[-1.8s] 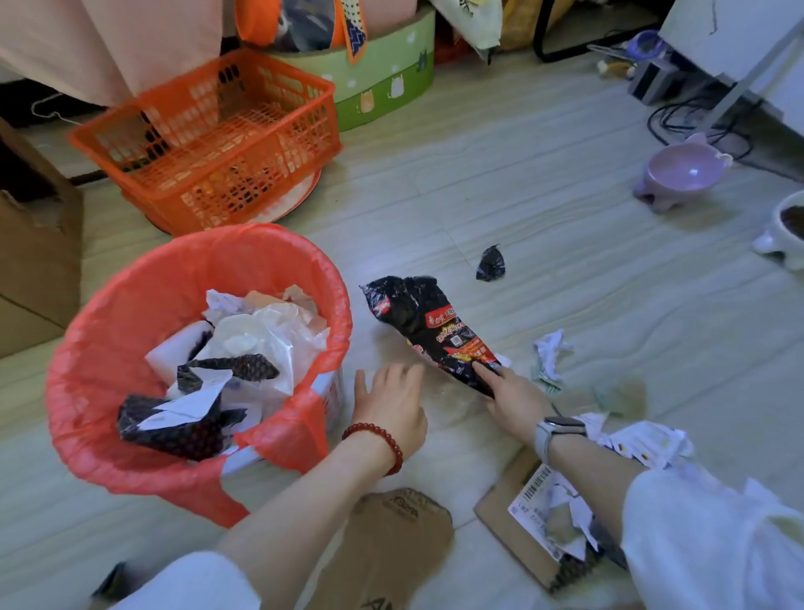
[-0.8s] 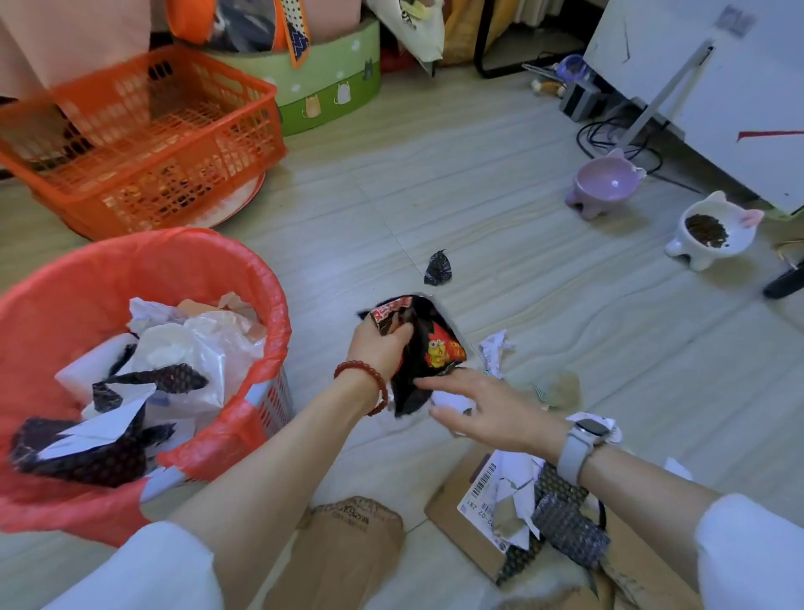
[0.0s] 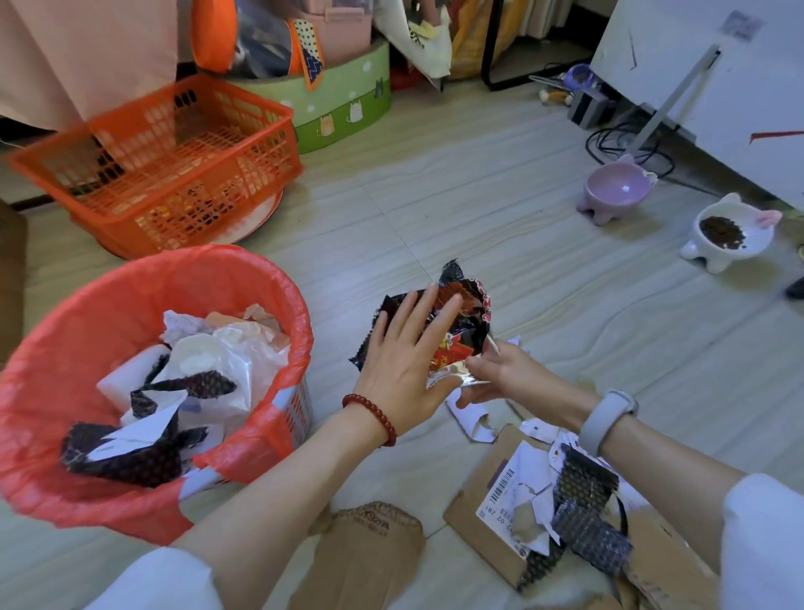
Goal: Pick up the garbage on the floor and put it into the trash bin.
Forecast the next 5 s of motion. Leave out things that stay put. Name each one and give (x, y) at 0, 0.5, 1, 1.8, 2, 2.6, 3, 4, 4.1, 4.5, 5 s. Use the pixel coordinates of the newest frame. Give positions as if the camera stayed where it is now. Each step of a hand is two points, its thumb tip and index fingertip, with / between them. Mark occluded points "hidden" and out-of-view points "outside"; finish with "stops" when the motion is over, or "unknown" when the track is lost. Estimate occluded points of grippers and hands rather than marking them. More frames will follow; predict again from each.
black and red snack wrapper: (442, 327) (437, 352) (398, 311) (166, 347) (172, 376) (192, 377) (163, 363) stops
clear plastic wrapper: (393, 409) (393, 409) (393, 409) (393, 409) (393, 409) (393, 409) (393, 409) (393, 409) (397, 409) (409, 410) (416, 411)
crumpled white paper and green-striped scraps: (504, 365) (504, 365) (504, 365) (504, 365) (504, 365) (504, 365) (504, 365) (504, 365) (504, 365) (504, 365) (536, 386)
left hand: (457, 370)/(455, 294) (423, 359)/(438, 338) (386, 311)/(384, 245) (184, 361)/(212, 320) (242, 414)/(235, 351) (262, 425)/(270, 365) (192, 352)/(189, 294) (406, 288)/(414, 271) (450, 333)/(454, 311) (436, 417)/(439, 380) (417, 429)/(416, 403)
right hand: (458, 357)/(445, 357) (437, 351)/(451, 317) (398, 271)/(390, 284) (265, 319)/(249, 285) (269, 324)/(248, 293) (279, 325)/(260, 295) (283, 326)/(261, 293) (483, 303)/(463, 292) (523, 332)/(506, 324) (551, 389)/(539, 362) (529, 425)/(524, 402)

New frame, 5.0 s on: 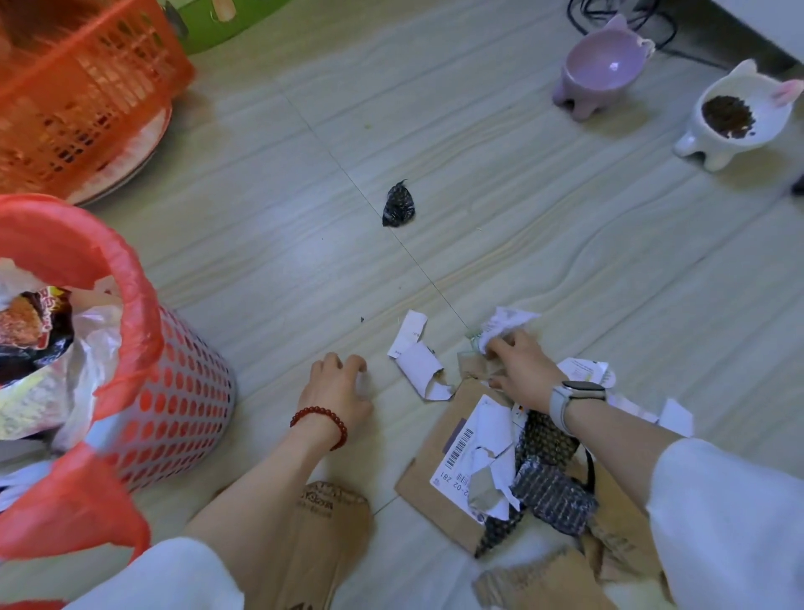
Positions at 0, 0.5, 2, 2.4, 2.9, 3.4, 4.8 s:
clear plastic wrapper: (356, 380) (356, 369) outside stops
crumpled white paper and green-striped scraps: (500, 331) (489, 314) (92, 245) (52, 301) stops
folded white paper piece: (418, 358) (418, 358) (418, 358) (418, 358) (418, 358) (418, 358) (290, 396)
bunch of black bubble wrap and paper scraps: (534, 475) (534, 475) (534, 475) (534, 475) (534, 475) (515, 470) (381, 349)
left hand: (363, 396)/(362, 365) (367, 385)/(366, 359) outside (1, 234)/(12, 196) (469, 473)/(487, 417) (429, 459)/(456, 423) (290, 427)/(297, 405)
right hand: (492, 376)/(488, 350) (525, 331)/(508, 321) outside (136, 216)/(105, 229) (584, 413)/(594, 377) (541, 479)/(530, 421) (365, 382)/(372, 333)

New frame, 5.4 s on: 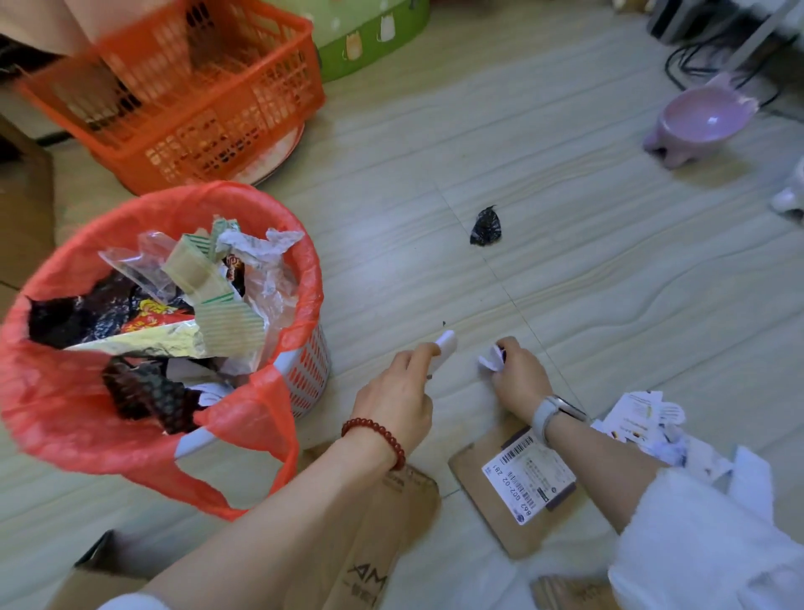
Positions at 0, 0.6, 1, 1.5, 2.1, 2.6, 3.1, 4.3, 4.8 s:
folded white paper piece: (441, 348) (52, 121) outside outside outside hidden hidden hidden hidden
bunch of black bubble wrap and paper scraps: (495, 358) (268, 130) (112, 240) (155, 278) stops
flat cardboard with shipping label: (521, 480) (521, 480) (521, 480) (521, 480) (521, 480) (522, 456) (465, 386) (467, 375) (467, 375)
torn white printed paper pieces: (632, 419) (632, 419) (632, 419) (632, 419) (632, 419) (632, 419) (632, 419) (604, 448) (583, 423)
crumpled white paper scraps: (706, 463) (706, 463) (706, 463) (706, 463) (706, 463) (706, 463) (706, 463) (671, 450) (622, 434)
left hand: (413, 390)/(435, 345) (144, 187)/(139, 124) (159, 300)/(132, 259) (197, 346)/(164, 309) (369, 188)/(379, 163) (562, 482)/(572, 426) (532, 424)/(532, 386) (547, 444)/(562, 437) (540, 429)/(551, 415)
right hand: (498, 364)/(495, 356) (284, 170)/(281, 125) (177, 279)/(167, 206) (224, 343)/(239, 293) (455, 187)/(433, 193) (651, 475)/(673, 415) (668, 475)/(720, 431) (678, 457)/(653, 439) (603, 455)/(612, 415)

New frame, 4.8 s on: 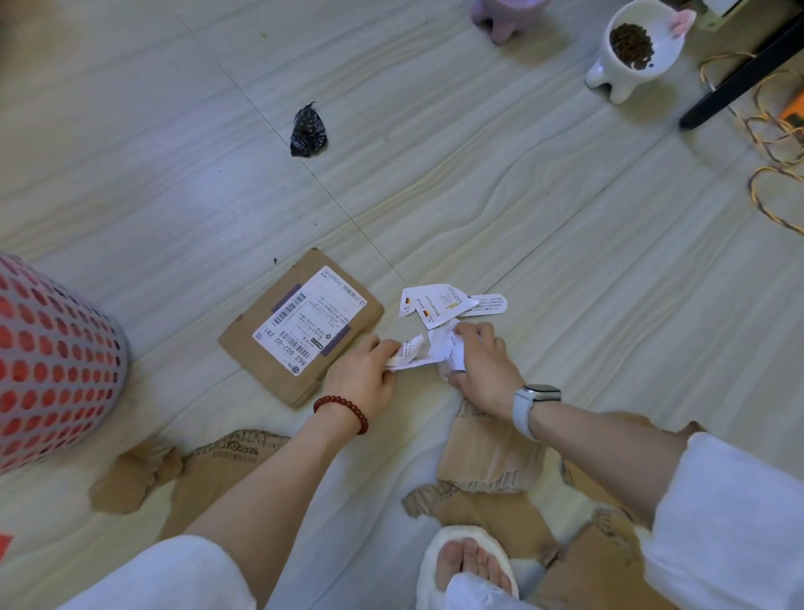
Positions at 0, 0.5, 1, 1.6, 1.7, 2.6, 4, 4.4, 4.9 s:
torn white printed paper pieces: (412, 352) (385, 338) (420, 312) (444, 340) (444, 339) outside outside stops
crumpled white paper scraps: (452, 352) (426, 381) (472, 313) (475, 319) (476, 316) outside outside stops
left hand: (387, 363)/(399, 345) (362, 344)/(370, 329) (402, 321)/(398, 323) (421, 318)/(429, 307) (420, 323)/(428, 310) outside outside (246, 300)/(225, 255) (265, 299)/(229, 250)
right hand: (451, 370)/(456, 330) (451, 386)/(429, 361) (496, 319)/(480, 308) (495, 328)/(481, 313) (498, 327)/(483, 312) outside (105, 80)/(71, 67) (334, 218)/(331, 196) (303, 162)/(293, 140)

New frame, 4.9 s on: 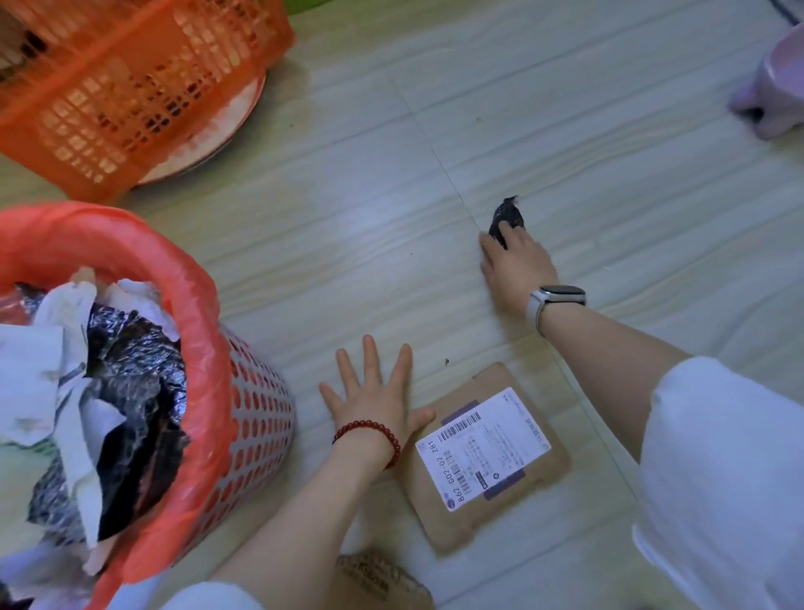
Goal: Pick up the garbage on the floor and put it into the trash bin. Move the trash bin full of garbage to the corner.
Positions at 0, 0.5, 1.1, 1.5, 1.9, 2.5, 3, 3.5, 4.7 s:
small black plastic scrap: (506, 219) (489, 300) hidden hidden hidden hidden hidden hidden hidden
left hand: (430, 404)/(404, 341) (433, 404)/(407, 343) (343, 417)/(348, 378) (550, 530)/(552, 506) outside outside outside unknown
right hand: (495, 258)/(488, 231) (505, 301)/(494, 291) outside outside/(753, 589) outside outside outside/(138, 605) unknown

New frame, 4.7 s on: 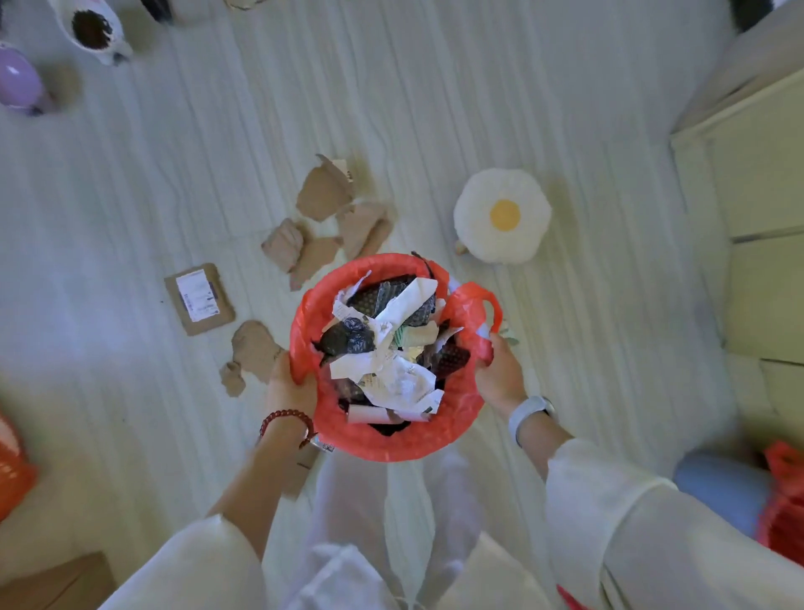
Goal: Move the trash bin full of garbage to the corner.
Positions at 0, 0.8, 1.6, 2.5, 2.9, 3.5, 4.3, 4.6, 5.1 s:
trash bin with red liner: (392, 356) (456, 350) (456, 343) (456, 343) (443, 347) (466, 351) (539, 38) outside outside
green and white paper scrap: (507, 335) (507, 335) (516, 335) (493, 341) (471, 352) stops
left hand: (309, 362)/(302, 361) (395, 356)/(385, 336) (495, 313)/(488, 303) (426, 337)/(420, 316) (403, 342)/(383, 319) (397, 339)/(387, 318) outside outside outside
right hand: (482, 351)/(483, 330) (506, 359)/(498, 360) (506, 345)/(522, 332) (483, 353)/(485, 335) (488, 351)/(495, 326) (528, 324)/(526, 298) (661, 3)/outside outside outside

